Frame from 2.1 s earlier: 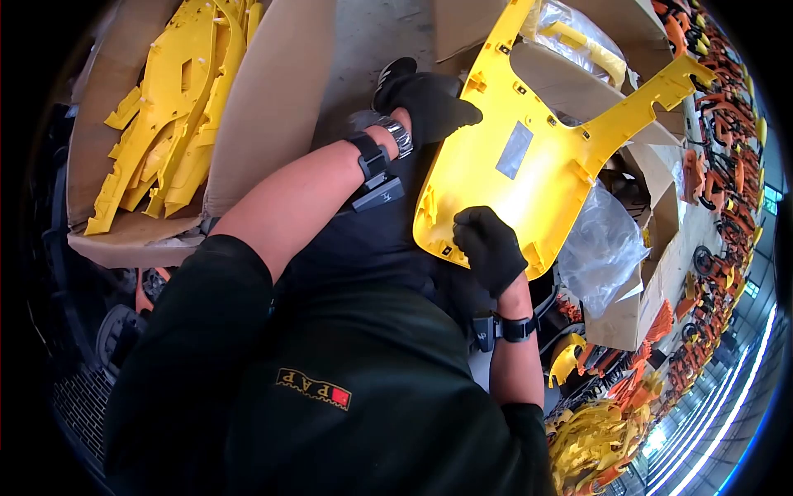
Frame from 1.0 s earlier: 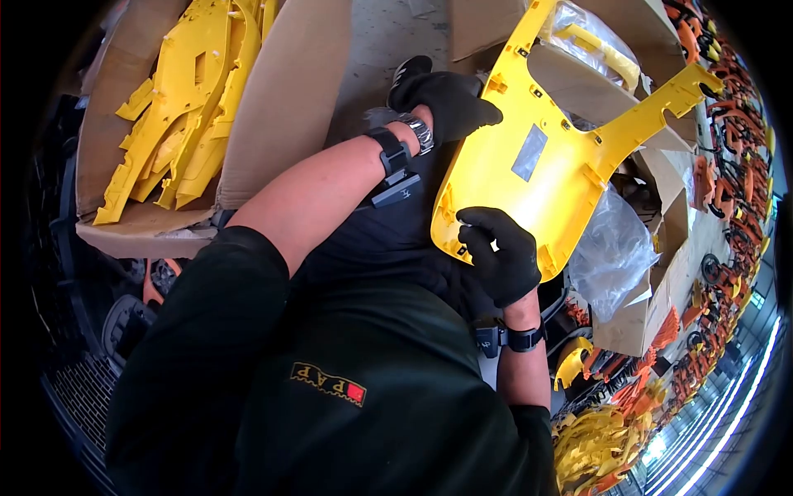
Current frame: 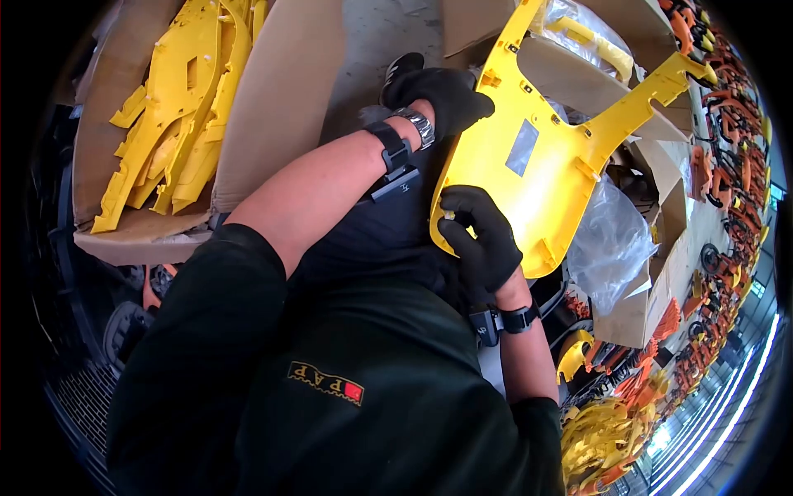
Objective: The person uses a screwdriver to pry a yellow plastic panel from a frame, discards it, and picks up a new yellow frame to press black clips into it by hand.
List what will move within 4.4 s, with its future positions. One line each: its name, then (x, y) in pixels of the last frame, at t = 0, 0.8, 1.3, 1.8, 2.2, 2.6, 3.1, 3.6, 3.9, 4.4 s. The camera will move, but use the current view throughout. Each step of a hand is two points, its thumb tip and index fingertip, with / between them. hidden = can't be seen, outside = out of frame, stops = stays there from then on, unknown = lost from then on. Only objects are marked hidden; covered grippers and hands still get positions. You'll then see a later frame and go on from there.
right hand: (450, 222)/(447, 207) (501, 234)/(502, 219) (557, 265)/(559, 258) (561, 270)/(560, 262) (556, 265)/(562, 260) (561, 265)/(569, 263) (561, 262)/(566, 259) (559, 271)/(572, 254) (558, 262)/(564, 245) (498, 228)/(505, 217)

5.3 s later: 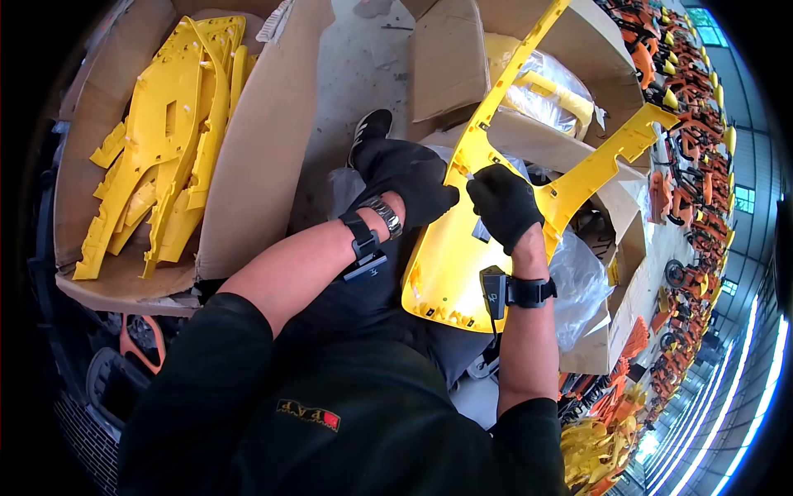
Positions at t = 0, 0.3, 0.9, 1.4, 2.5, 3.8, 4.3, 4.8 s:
large yellow U-shaped plastic frame panel: (477, 242) (475, 244) (479, 235) (513, 228) (604, 271) (569, 181) (602, 189) (582, 275)
small yellow notched cover piece: hidden hidden hidden hidden hidden hidden (633, 282) (660, 325)
left hand: (453, 183)/(439, 179) (451, 186)/(441, 181) (446, 189)/(435, 182) (448, 186)/(439, 180) (535, 223)/(535, 171) (643, 100)/(628, 87) (631, 86)/(616, 69) (522, 204)/(519, 179)
right hand: (471, 183)/(475, 180) (465, 182)/(475, 179) (470, 178)/(475, 169) (460, 177)/(468, 162) (522, 239)/(525, 224) (574, 287)/(574, 282) (638, 289)/(636, 287) (653, 354)/(660, 327)

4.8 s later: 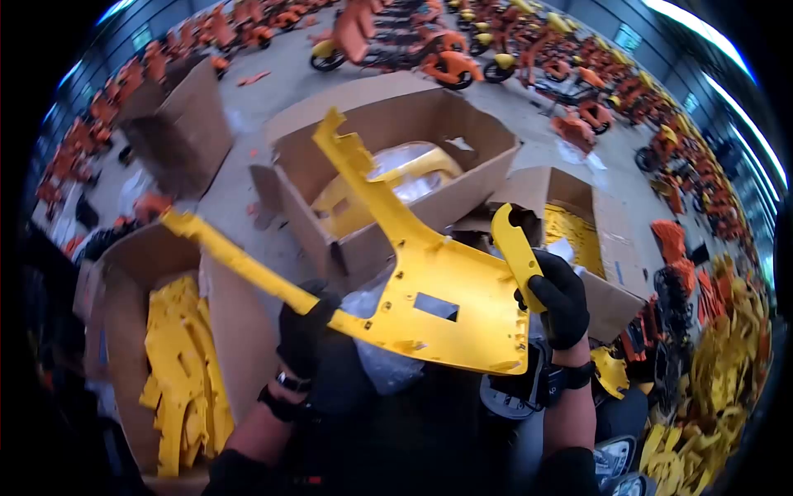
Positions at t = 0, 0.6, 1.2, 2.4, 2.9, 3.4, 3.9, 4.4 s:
large yellow U-shaped plastic frame panel: (428, 293) (300, 366) (298, 351) (317, 362) (411, 334) (489, 383) (516, 403) (380, 368)
small yellow notched cover piece: (517, 254) (305, 327) (277, 298) (367, 373) (498, 356) (629, 345) (568, 394) (550, 416)
left hand: (322, 300)/(323, 286) (239, 345)/(267, 323) (267, 322)/(289, 303) (275, 390)/(277, 367) (268, 336)/(278, 327) (327, 348)/(334, 249) (467, 403)/(520, 352) (448, 423)/(468, 374)
right hand: (535, 279)/(526, 252) (318, 337)/(310, 307) (304, 320)/(304, 303) (380, 382)/(364, 356) (504, 369)/(491, 345) (639, 346)/(629, 325) (577, 393)/(576, 385) (574, 425)/(573, 399)

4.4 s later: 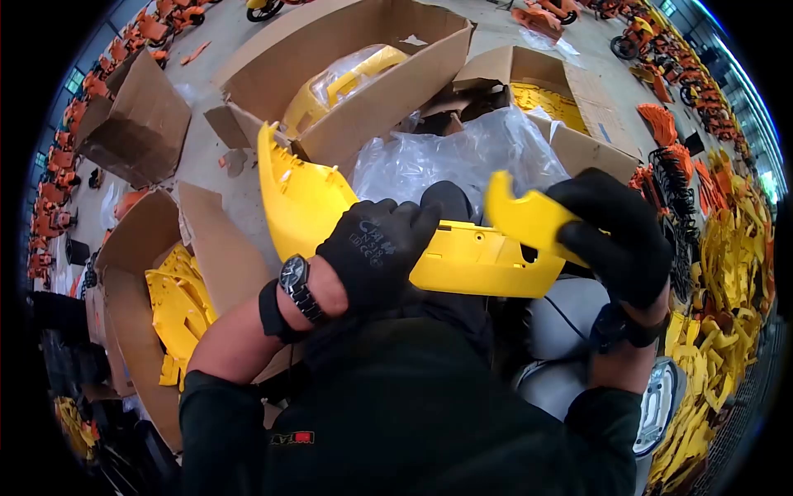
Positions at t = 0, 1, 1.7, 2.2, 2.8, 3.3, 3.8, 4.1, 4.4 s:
large yellow U-shaped plastic frame panel: (328, 217) (304, 214) (328, 207) (360, 198) (338, 216) (333, 222) (379, 229) (425, 247) (450, 265)
small yellow notched cover piece: (535, 221) (431, 231) (417, 243) (426, 244) (459, 245) (434, 272) (422, 307) (439, 304) (454, 299)
left hand: (425, 276)/(430, 206) (386, 258)/(402, 196) (396, 281)/(405, 229) (401, 273)/(413, 230) (434, 279)/(472, 240) (419, 302)/(420, 242) (403, 321)/(415, 282) (424, 307)/(426, 278) (436, 304)/(442, 277)
right hand: (573, 229)/(559, 193) (455, 230)/(450, 212) (428, 248)/(419, 229) (441, 255)/(438, 226) (500, 260)/(496, 241) (482, 303)/(474, 263) (571, 237)/(549, 218) (552, 338)/(545, 336) (566, 389)/(561, 387)

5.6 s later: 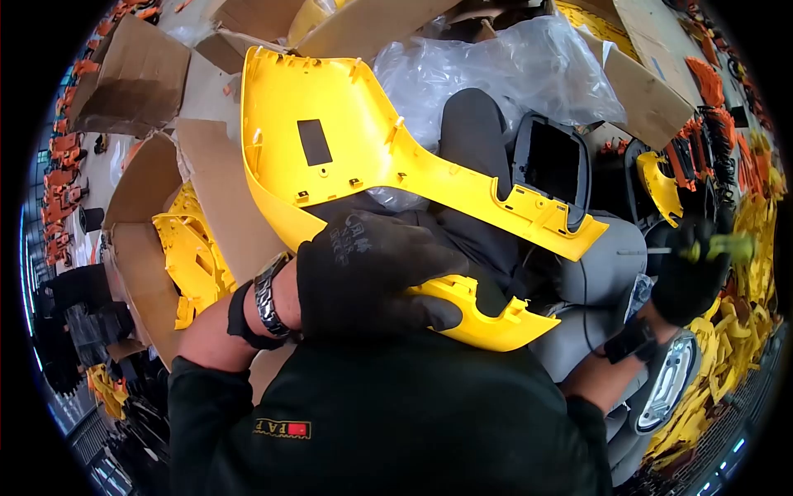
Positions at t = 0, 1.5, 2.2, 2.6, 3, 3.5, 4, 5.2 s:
large yellow U-shaped plastic frame panel: (328, 155) (305, 163) (289, 156) (288, 154) (288, 153) (279, 162) (280, 163) (302, 159)
small yellow notched cover piece: (440, 291) hidden (389, 269) (384, 263) (384, 272) (392, 292) (389, 283) (384, 276)
yellow-green handled screwdriver: (709, 249) (464, 296) (483, 63) (359, 82) (301, 58) (384, 242) (389, 224) (583, 166)
left hand: (439, 311)/(461, 257) (432, 299)/(438, 276) (360, 286)/(380, 230) (366, 290)/(363, 237) (358, 280)/(360, 232) (355, 268)/(355, 244) (359, 260)/(357, 234) (325, 256)/(343, 225)
right hand: (726, 261)/(718, 206) (466, 334)/(447, 285) outside outside (416, 56)/outside (371, 281)/(371, 246) (381, 269)/(375, 235) (568, 176)/(569, 165)

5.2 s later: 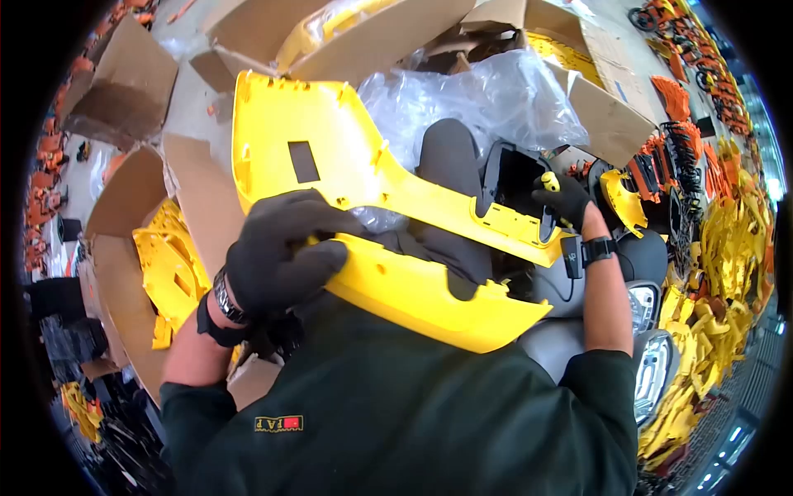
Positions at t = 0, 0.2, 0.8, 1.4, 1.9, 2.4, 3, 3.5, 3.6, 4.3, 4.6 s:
large yellow U-shaped plastic frame panel: (320, 167) (345, 181) (375, 188) (287, 96) (337, 138) (346, 141) (356, 134) (350, 102) (361, 95) (378, 132) (358, 93)
small yellow notched cover piece: (387, 270) (342, 257) hidden hidden hidden hidden hidden hidden hidden hidden hidden
yellow-green handled screwdriver: (549, 185) (558, 198) (488, 148) (347, 80) (534, 147) (616, 362) hidden hidden hidden hidden hidden
left hand: (336, 252)/(350, 227) (287, 228)/(309, 202) (73, 223)/(126, 194) (216, 170)/(224, 147) (254, 97)/(272, 95) (287, 106)/(292, 99) (300, 87)/(309, 92) (324, 84)/(322, 84) (325, 89)/(323, 88) (305, 121)/(302, 128) (315, 94)/(310, 98)
right hand: (535, 194)/(536, 185) (541, 203)/(539, 193) (530, 215)/(502, 176) (319, 102)/(337, 80) (516, 152)/(526, 130) (609, 358)/(604, 360) (600, 358)/(607, 355) (529, 120)/(528, 118) (497, 53)/(495, 50) (505, 71)/(507, 72) (502, 50)/(502, 51)

